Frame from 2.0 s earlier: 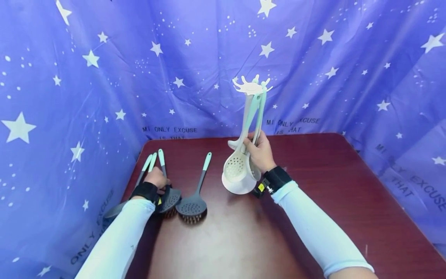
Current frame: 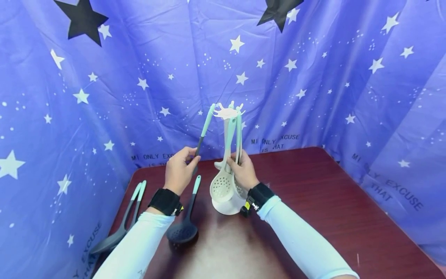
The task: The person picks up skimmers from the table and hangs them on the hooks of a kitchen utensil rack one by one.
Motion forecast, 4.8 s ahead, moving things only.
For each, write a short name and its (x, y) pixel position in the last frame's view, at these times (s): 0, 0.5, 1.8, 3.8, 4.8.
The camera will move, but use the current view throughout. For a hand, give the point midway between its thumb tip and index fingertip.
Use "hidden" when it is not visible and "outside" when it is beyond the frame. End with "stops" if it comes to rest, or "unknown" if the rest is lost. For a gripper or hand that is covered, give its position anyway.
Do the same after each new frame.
dark gray skimmer with mint handle: (200, 145) (205, 149) (211, 148) stops
dark gray skimmer with mint handle: (127, 212) (127, 212) (127, 212) hidden (152, 154)
left hand: (202, 154) (207, 158) (186, 168) unknown

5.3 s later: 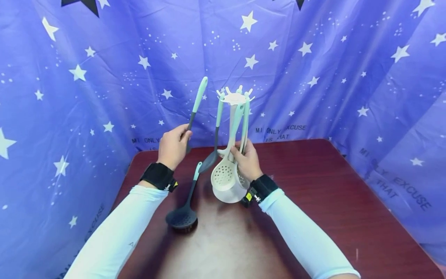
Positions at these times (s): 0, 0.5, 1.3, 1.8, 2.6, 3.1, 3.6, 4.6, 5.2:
dark gray skimmer with mint handle: (189, 129) (203, 128) (203, 130) (209, 130) (218, 130) stops
dark gray skimmer with mint handle: (124, 203) (124, 203) (124, 203) (124, 203) (135, 196) (138, 195) (138, 195) (139, 195) (150, 189)
left hand: (194, 129) (208, 129) (207, 132) (211, 135) (160, 168) (142, 189) unknown

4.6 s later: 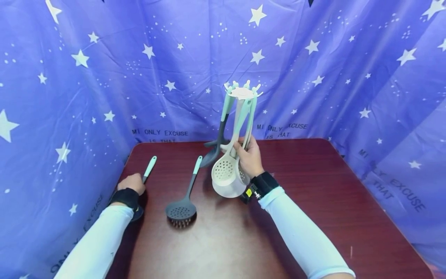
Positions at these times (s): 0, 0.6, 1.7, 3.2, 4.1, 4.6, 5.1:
dark gray skimmer with mint handle: (141, 187) (154, 181) (195, 142) (210, 146) (216, 146) stops
left hand: (142, 186) (157, 177) (204, 139) (215, 147) (207, 150) (191, 159) (189, 178)

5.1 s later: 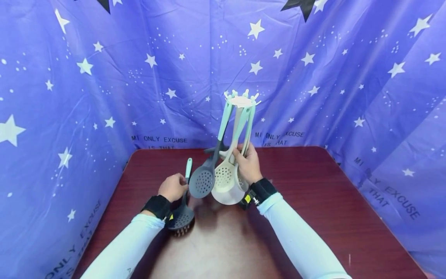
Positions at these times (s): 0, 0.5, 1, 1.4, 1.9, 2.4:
dark gray skimmer with mint handle: (185, 193) (182, 192) (182, 190) (176, 168) (185, 158) (213, 166)
left hand: (189, 184) (185, 190) (185, 187) (181, 161) (190, 150) (213, 158)

